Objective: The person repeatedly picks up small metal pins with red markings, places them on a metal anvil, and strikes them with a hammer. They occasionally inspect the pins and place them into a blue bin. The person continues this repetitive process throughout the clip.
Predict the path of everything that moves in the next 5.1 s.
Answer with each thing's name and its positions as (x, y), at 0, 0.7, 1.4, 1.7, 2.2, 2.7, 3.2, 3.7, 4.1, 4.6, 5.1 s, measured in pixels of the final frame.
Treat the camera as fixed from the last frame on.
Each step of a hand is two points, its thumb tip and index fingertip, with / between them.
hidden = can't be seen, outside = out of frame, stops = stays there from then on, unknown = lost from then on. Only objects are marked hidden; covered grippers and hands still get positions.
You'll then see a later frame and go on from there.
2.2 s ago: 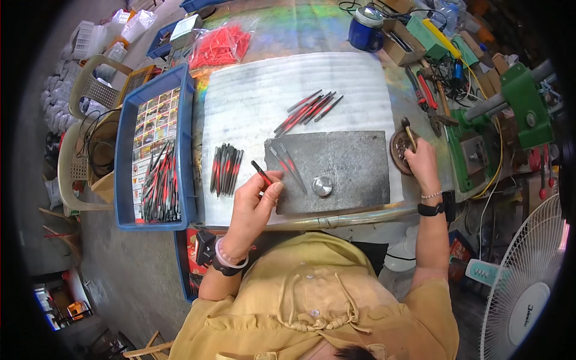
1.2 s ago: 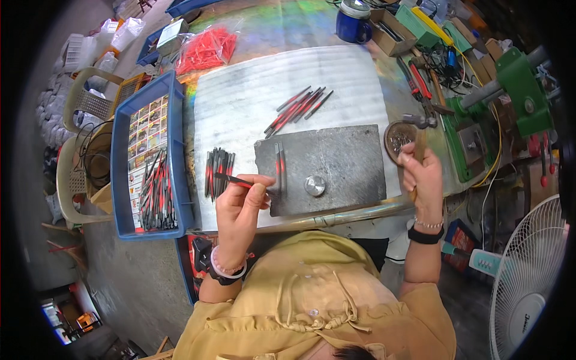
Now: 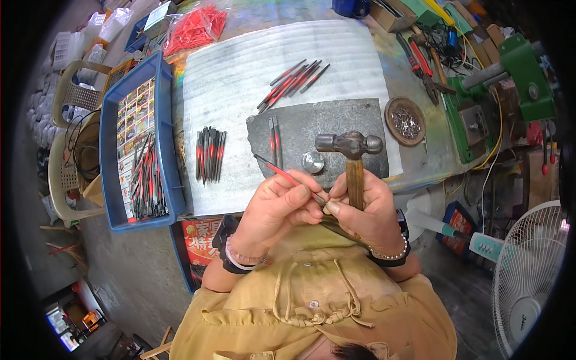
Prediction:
ball-peen hammer with wooden handle: (354, 166) (353, 166) (355, 151) (352, 150) (353, 150) (354, 150) (353, 150) (363, 168) (349, 169) (379, 196) (509, 278)
black and red tweezer piece: (290, 178) (286, 181) (274, 153) (284, 157) (287, 161) (286, 161) (287, 161) (318, 181) (323, 177) (330, 172) (328, 173)
left hand: (299, 186)/(312, 185) (307, 192)/(315, 190) (297, 160)/(301, 159) (304, 162)/(305, 162) (304, 163)/(306, 165) (305, 162)/(306, 163) (306, 163)/(306, 163) (309, 180)/(321, 169) (316, 176)/(322, 166) (310, 177)/(323, 164) (310, 177)/(324, 166)
right hand: (333, 206)/(334, 193) (332, 202)/(334, 190) (347, 166)/(347, 161) (345, 168)/(346, 163) (346, 169)/(347, 162) (345, 168)/(348, 160) (345, 169)/(348, 161) (335, 191)/(341, 168) (341, 192)/(345, 168) (376, 223)/(374, 181) (376, 223)/(370, 181)

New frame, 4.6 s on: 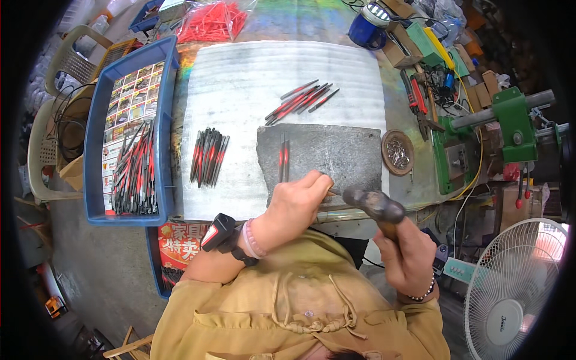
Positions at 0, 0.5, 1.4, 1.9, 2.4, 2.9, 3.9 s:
ball-peen hammer with wooden handle: (383, 219) (490, 284) (363, 198) (338, 188) (368, 184) (366, 165) (355, 165)
black and red tweezer piece: (331, 192) (330, 193) (289, 169) (281, 184) (292, 184) (295, 184) (279, 158)
left hand: (311, 195)/(328, 184) (311, 194)/(328, 186) (297, 174)/(306, 180) (296, 192)/(306, 193) (301, 191)/(310, 196) (305, 189)/(310, 196) (265, 145)/(260, 141)
right hand: (376, 242)/(382, 205) (376, 241)/(379, 205) (348, 219)/(346, 207) (321, 211)/(320, 212) (348, 196)/(346, 195) (352, 176)/(349, 174) (344, 177)/(342, 174)

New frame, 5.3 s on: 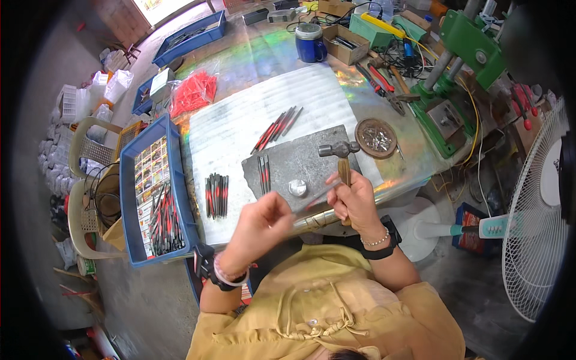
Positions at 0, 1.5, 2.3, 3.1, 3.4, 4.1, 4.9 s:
ball-peen hammer with wooden handle: (343, 167) (442, 134) (381, 131) (385, 123) (392, 117) (319, 191) (326, 190)
black and red tweezer piece: (311, 205) (278, 227) (263, 211) (272, 210) (274, 206) (310, 217) (281, 203)
left hand: (290, 218)/(286, 217) (276, 226)/(274, 222) (270, 211)/(272, 208) (276, 210)/(276, 204) (283, 208)/(280, 201) (308, 217)/(316, 202) (281, 204)/(291, 200)
right hand: (332, 181)/(328, 181) (431, 137)/(428, 133) (385, 144)/(389, 142) (382, 133)/(388, 136) (384, 127)/(386, 131) (318, 212)/(311, 210) (315, 213)/(322, 218)

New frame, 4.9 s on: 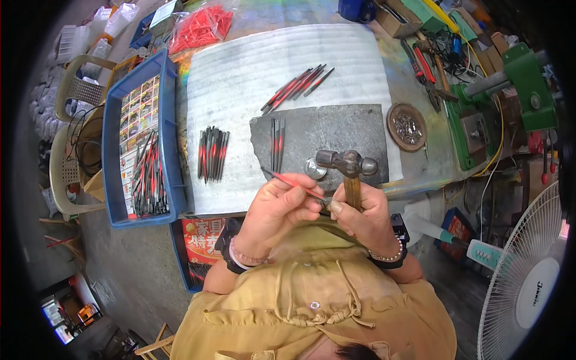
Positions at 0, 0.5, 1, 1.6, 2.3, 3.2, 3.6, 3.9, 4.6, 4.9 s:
ball-peen hammer with wooden handle: (351, 182) (349, 187) (349, 189) (345, 189) (354, 156) (348, 157) (346, 158) (346, 158) (339, 190) (354, 177)
black and red tweezer piece: (295, 185) (299, 184) (293, 181) (290, 183) (272, 164) (287, 171) (286, 169) (298, 181) (318, 180) (327, 180)
left hand: (295, 187)/(307, 183) (289, 181)/(306, 179) (289, 180)/(301, 177) (293, 185)/(303, 181) (290, 170)/(297, 169) (306, 172)/(311, 174) (305, 171)/(309, 172) (308, 176)/(314, 172) (322, 194)/(325, 176) (318, 182)/(325, 172)
right hand: (334, 206)/(339, 213) (332, 211)/(335, 212) (332, 209)/(332, 203) (331, 206)/(328, 196) (345, 169)/(343, 166) (342, 173)/(340, 167) (341, 173)/(340, 166) (341, 174)/(340, 166) (328, 196)/(333, 187) (353, 202)/(357, 171)

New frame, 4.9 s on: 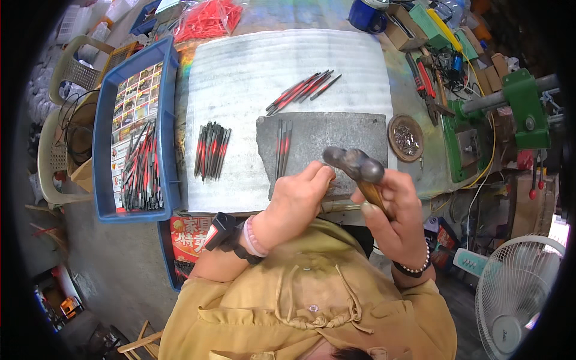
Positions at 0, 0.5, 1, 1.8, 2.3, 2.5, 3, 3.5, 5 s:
ball-peen hammer with wooden handle: (365, 184) (484, 298) (472, 280) (378, 173) (362, 164) stops
black and red tweezer piece: (331, 185) (333, 184) (333, 183) (287, 158) (289, 165) (291, 168) (298, 189) (328, 188) (337, 210)
thin metal pin tool: (421, 165) (421, 165) (421, 165) (421, 165) (421, 165) (421, 165) (425, 145) (383, 210) hidden
left hand: (322, 186)/(330, 177) (314, 187)/(329, 178) (312, 188)/(330, 179) (304, 167)/(313, 171) (303, 176)/(306, 163) (301, 173)/(312, 170) (299, 185)/(311, 182) (325, 208)/(332, 188) (330, 225)/(327, 217)
right hand: (360, 209)/(367, 179) (392, 247)/(394, 220) (422, 299)/(448, 272) (381, 193)/(387, 164) (396, 177)/(401, 161) (425, 165)/(431, 157) (427, 152)/(430, 142) (384, 206)/(376, 203) (335, 213)/(336, 209)

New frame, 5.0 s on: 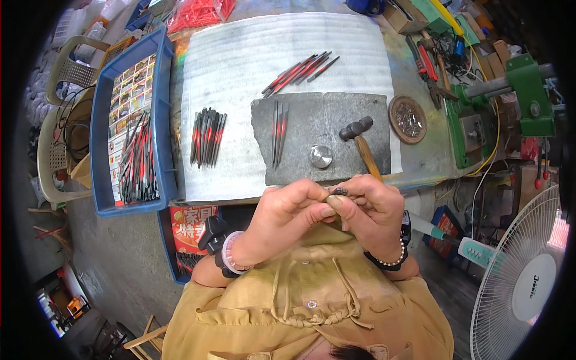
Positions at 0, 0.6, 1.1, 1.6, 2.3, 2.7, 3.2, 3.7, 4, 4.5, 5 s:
black and red tweezer piece: (275, 131) (275, 131) (275, 131) (275, 131) (275, 131) (275, 131) (281, 115) (282, 137) (305, 207) (307, 218) (317, 208)
black and red tweezer piece: (337, 193) (323, 207) (325, 199) (322, 207) (312, 195) (323, 212) (328, 216) (318, 213) (316, 199) (324, 195) (325, 206)
left hand: (330, 210)/(326, 201) (325, 183)/(328, 187) (320, 170)/(328, 179) (319, 182)/(321, 191) (309, 173)/(311, 179) (212, 128)/(204, 127) (288, 127)/(270, 124) (288, 148)/(284, 136) (305, 205)/(307, 200) (314, 211)/(308, 211) (324, 184)/(322, 186)
right hand: (334, 197)/(336, 193) (330, 161)/(339, 174) (329, 150)/(338, 163) (331, 159)/(337, 174) (335, 156)/(334, 170) (339, 176)/(340, 185) (337, 190)/(340, 195) (327, 192)/(332, 194) (318, 193)/(320, 191) (319, 196)/(324, 199) (329, 161)/(338, 175)

